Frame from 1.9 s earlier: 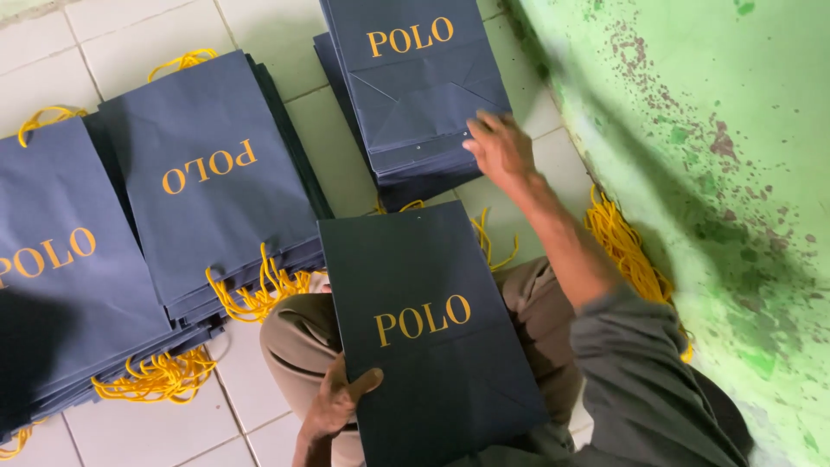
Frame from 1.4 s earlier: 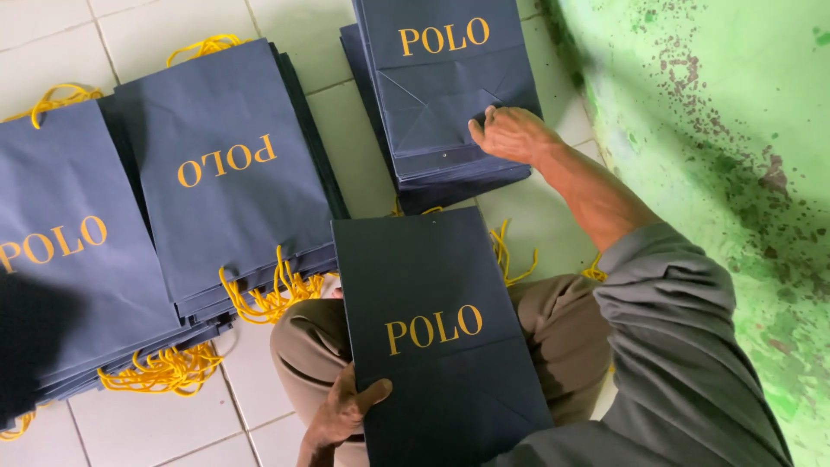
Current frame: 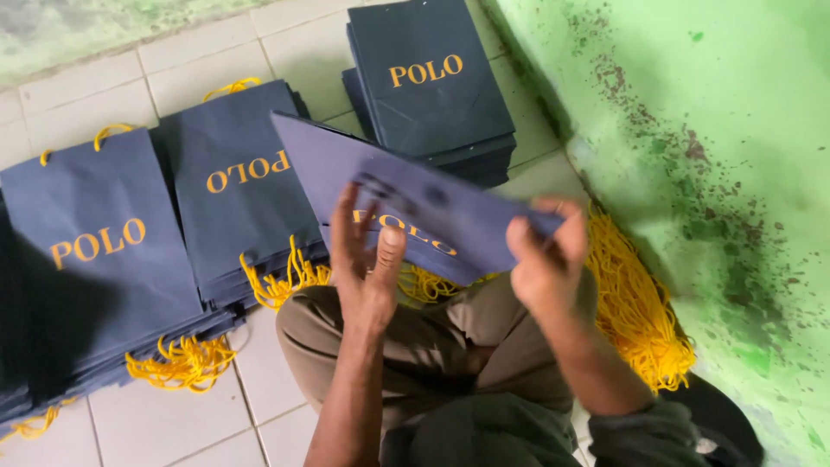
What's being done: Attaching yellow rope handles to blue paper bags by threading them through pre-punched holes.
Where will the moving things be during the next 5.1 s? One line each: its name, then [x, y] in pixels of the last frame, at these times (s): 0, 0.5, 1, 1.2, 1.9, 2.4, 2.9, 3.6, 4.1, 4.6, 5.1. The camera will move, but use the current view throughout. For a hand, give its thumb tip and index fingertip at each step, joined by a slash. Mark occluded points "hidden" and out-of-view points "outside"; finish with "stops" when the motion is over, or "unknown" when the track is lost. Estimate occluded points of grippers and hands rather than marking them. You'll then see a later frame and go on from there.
blue POLO paper bag: [415, 208] [425, 360] [443, 347] [425, 316] [342, 274] [327, 266] [340, 267] [367, 279] [363, 287] [369, 287] [376, 287]
yellow rope handle: hidden hidden hidden hidden hidden hidden hidden [415, 287] [390, 312] hidden hidden
left hand: [396, 227]/[353, 187] [437, 403]/[431, 329] [469, 418]/[441, 326] [409, 367]/[404, 307] [341, 259]/[341, 263] [290, 267]/[296, 261] [318, 278]/[323, 270] [391, 311]/[378, 311] [396, 340]/[392, 331] [393, 345]/[386, 302] [404, 347]/[397, 301]
right hand: [505, 223]/[534, 206] [519, 444]/[457, 381] [451, 367]/[446, 341] [446, 301]/[462, 338] [363, 239]/[356, 254] [488, 200]/[489, 201] [480, 235]/[483, 235] [416, 283]/[406, 280] [392, 307]/[392, 307] [402, 305]/[411, 313] [417, 304]/[425, 308]

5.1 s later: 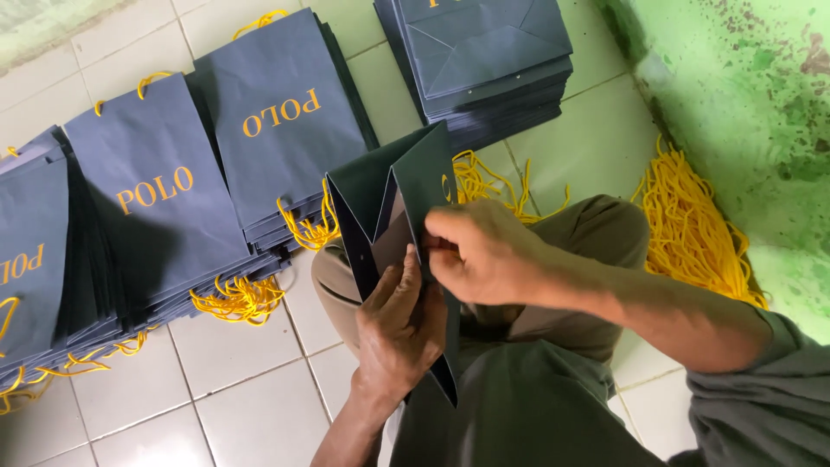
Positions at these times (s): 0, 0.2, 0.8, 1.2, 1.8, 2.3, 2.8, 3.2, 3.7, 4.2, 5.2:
blue POLO paper bag: [396, 233] [396, 229] [403, 232] [417, 232] [433, 220] [433, 241] [432, 228] [437, 227] [428, 236] [425, 240] [416, 248]
yellow rope handle: hidden hidden hidden [466, 251] [457, 233] [448, 217] [433, 205] [434, 206] [434, 210] [429, 206] [426, 217]
left hand: [431, 294]/[419, 247] [429, 290]/[421, 237] [407, 288]/[407, 274] [405, 250]/[414, 249] [428, 227]/[444, 231] [411, 219]/[408, 226] [427, 208]/[432, 209] [435, 216]/[443, 216] [426, 212]/[425, 207] [420, 207]/[430, 206] [417, 220]/[420, 222]
right hand: [440, 248]/[448, 252] [427, 242]/[438, 250] [428, 288]/[416, 292] [454, 249]/[442, 241] [466, 215]/[438, 210] [459, 225]/[476, 225] [454, 210]/[430, 202] [446, 211]/[433, 211] [440, 209]/[430, 208] [433, 196]/[422, 199] [421, 225]/[427, 218]

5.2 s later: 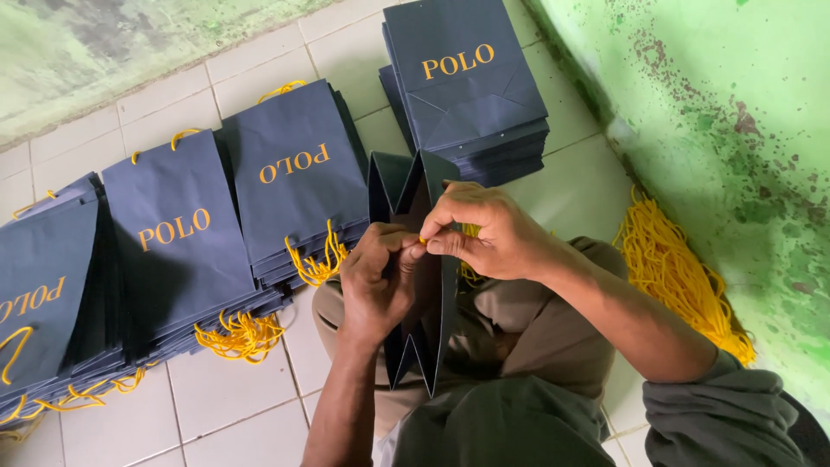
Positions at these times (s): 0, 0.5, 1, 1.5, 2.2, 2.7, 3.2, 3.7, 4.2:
blue POLO paper bag: [418, 266] [421, 260] [433, 264] [416, 243] [396, 225] [395, 223] [405, 216] stops
yellow rope handle: [427, 239] [430, 236] [470, 232] [444, 224] [458, 217] [455, 247] [446, 215] stops
left hand: [419, 242]/[421, 243] [414, 234]/[409, 240] [435, 247]/[439, 235] [473, 294]/[425, 243] [377, 291]/[372, 288] [380, 302]/[374, 257] [394, 289]/[398, 255] [396, 304]/[402, 279] [407, 301]/[412, 278]
right hand: [422, 245]/[427, 239] [441, 230]/[445, 232] [442, 235]/[441, 231] [437, 229]/[448, 218] [536, 243]/[527, 226] [556, 322]/[542, 306] [449, 302]/[445, 300] [418, 273]/[422, 278] [422, 266]/[436, 274]

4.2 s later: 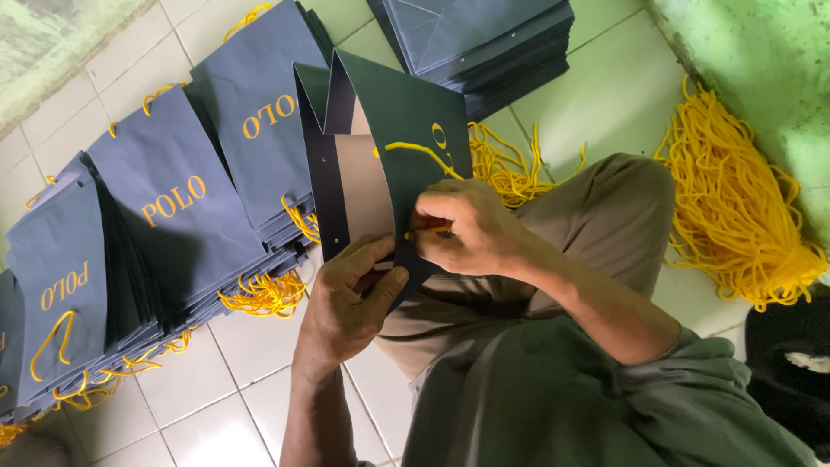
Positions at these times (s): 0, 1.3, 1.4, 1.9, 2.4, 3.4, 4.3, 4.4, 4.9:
yellow rope handle: [438, 161] [426, 160] [431, 159] [427, 161] [433, 161] [450, 151] [433, 150] [432, 148] [456, 164]
left hand: [403, 270]/[406, 243] [391, 267]/[400, 247] [391, 266]/[400, 243] [384, 259]/[399, 243] [388, 252]/[397, 242] [420, 234]/[423, 234] [412, 228]/[410, 244] [410, 228]/[407, 244] [417, 231]/[417, 244]
right hand: [414, 230]/[429, 238] [406, 229]/[414, 242] [407, 228]/[409, 238] [411, 237]/[416, 248] [414, 237]/[425, 245] [442, 219]/[429, 232] [434, 234]/[421, 188] [441, 231]/[423, 182] [441, 231]/[394, 221]

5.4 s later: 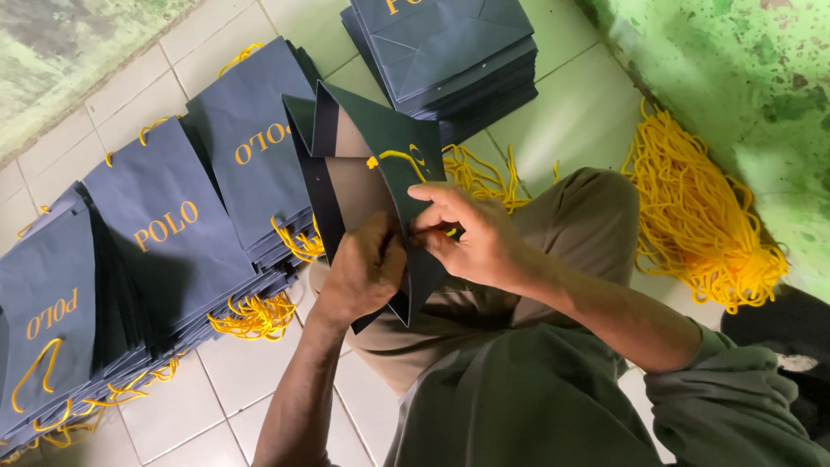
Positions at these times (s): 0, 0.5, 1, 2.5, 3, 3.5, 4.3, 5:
blue POLO paper bag: [371, 195] [377, 195] [370, 198] [380, 197] [399, 192] [396, 204] [375, 202] [376, 198]
yellow rope handle: [412, 163] [419, 169] [422, 172] [417, 160] [418, 228] [427, 167] [412, 164] [410, 168]
left hand: [394, 235]/[400, 250] [410, 258]/[413, 256] [418, 257]/[418, 250] [411, 230]/[419, 234] [385, 228]/[385, 237] [403, 223]/[412, 231] [400, 228]/[394, 216] [379, 222]/[379, 220]
right hand: [419, 233]/[412, 191] [432, 240]/[421, 192] [432, 240]/[427, 224] [431, 233]/[425, 207] [459, 222]/[426, 224] [414, 226]/[414, 215] [403, 221]/[393, 232] [397, 222]/[395, 223]

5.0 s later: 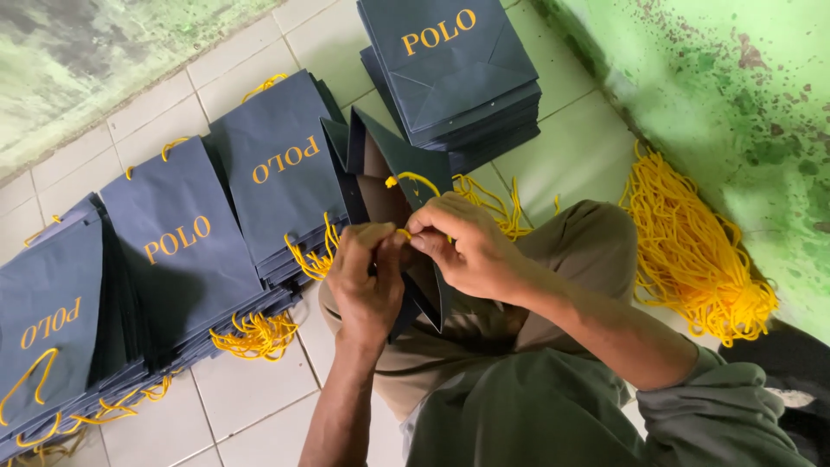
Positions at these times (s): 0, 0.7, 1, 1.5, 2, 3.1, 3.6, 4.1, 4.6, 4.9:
blue POLO paper bag: [392, 210] [392, 218] [391, 220] [392, 221] [389, 219] [387, 221] [386, 210] [424, 199] [386, 209] [404, 150]
yellow rope handle: [425, 184] [424, 195] [417, 190] [422, 195] [426, 192] [424, 217] [484, 190] [518, 126] [398, 161] [370, 123]
left hand: [394, 234]/[394, 232] [397, 249]/[398, 253] [395, 249]/[396, 249] [407, 257]/[399, 262] [394, 284]/[383, 240] [443, 300]/[403, 253] [426, 301]/[382, 229] [347, 214]/[352, 212] [323, 226]/[326, 205] [348, 201]/[344, 194]
right hand: [411, 233]/[409, 234] [409, 257]/[407, 253] [408, 245]/[404, 249] [410, 250]/[410, 252] [414, 246]/[420, 253] [450, 220]/[442, 203] [510, 192]/[504, 198] [544, 120]/[544, 109] [516, 198]/[527, 194] [521, 200]/[519, 199]

